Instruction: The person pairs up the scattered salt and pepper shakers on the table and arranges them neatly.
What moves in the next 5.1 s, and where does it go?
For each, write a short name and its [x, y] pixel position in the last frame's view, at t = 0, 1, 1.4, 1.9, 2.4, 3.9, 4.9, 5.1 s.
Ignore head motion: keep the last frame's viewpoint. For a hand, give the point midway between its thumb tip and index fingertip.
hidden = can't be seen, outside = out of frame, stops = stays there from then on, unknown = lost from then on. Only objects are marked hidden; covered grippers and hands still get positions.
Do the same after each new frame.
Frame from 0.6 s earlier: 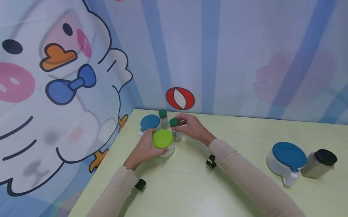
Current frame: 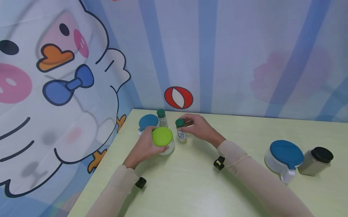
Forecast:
white seasoning pot with lime green lid: [163, 140] [172, 138] [177, 137] [184, 137] [191, 137] [211, 138] [227, 143] [229, 144]
small shaker with dark green cap: [181, 130] [195, 134] [203, 136] [213, 138] [225, 140] [252, 146] [256, 149] [255, 150]
left hand: [163, 134] [171, 132] [177, 132] [183, 132] [190, 132] [209, 134] [223, 137] [225, 138]
right hand: [177, 124] [191, 128] [198, 130] [209, 131] [220, 133] [244, 138] [247, 141] [247, 141]

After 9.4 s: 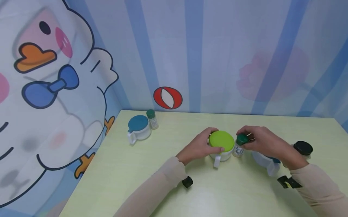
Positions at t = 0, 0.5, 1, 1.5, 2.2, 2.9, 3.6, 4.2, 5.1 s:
left hand: [217, 137] [217, 137] [218, 137] [218, 137] [218, 137] [210, 133] [189, 126] [171, 121] [152, 118]
right hand: [233, 139] [232, 138] [233, 138] [233, 139] [233, 139] [232, 134] [216, 128] [194, 123] [175, 118]

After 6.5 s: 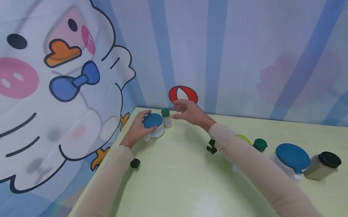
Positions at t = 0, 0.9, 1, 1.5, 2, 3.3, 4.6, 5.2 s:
white seasoning pot with blue lid: [154, 125] [154, 128] [154, 128] [155, 129] [155, 129] [156, 130] [168, 132] [176, 135]
small shaker with dark green cap: [166, 118] [166, 118] [166, 118] [168, 119] [169, 120] [174, 125] [193, 134] [202, 140]
left hand: [156, 118] [155, 120] [155, 121] [155, 122] [155, 123] [156, 124] [167, 126] [175, 129]
right hand: [172, 109] [166, 110] [165, 111] [165, 115] [166, 116] [171, 120] [188, 130] [197, 134]

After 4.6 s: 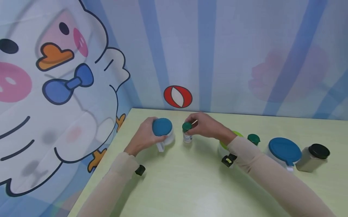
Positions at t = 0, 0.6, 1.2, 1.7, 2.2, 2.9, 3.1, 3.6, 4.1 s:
white seasoning pot with blue lid: [163, 131] [171, 134] [180, 137] [187, 139] [191, 142] stops
small shaker with dark green cap: [187, 132] [196, 137] [203, 141] [206, 141] [207, 141] [206, 144] stops
left hand: [163, 126] [171, 128] [180, 131] [185, 133] [190, 136] stops
right hand: [183, 128] [192, 132] [199, 135] [202, 135] [203, 134] [201, 138] stops

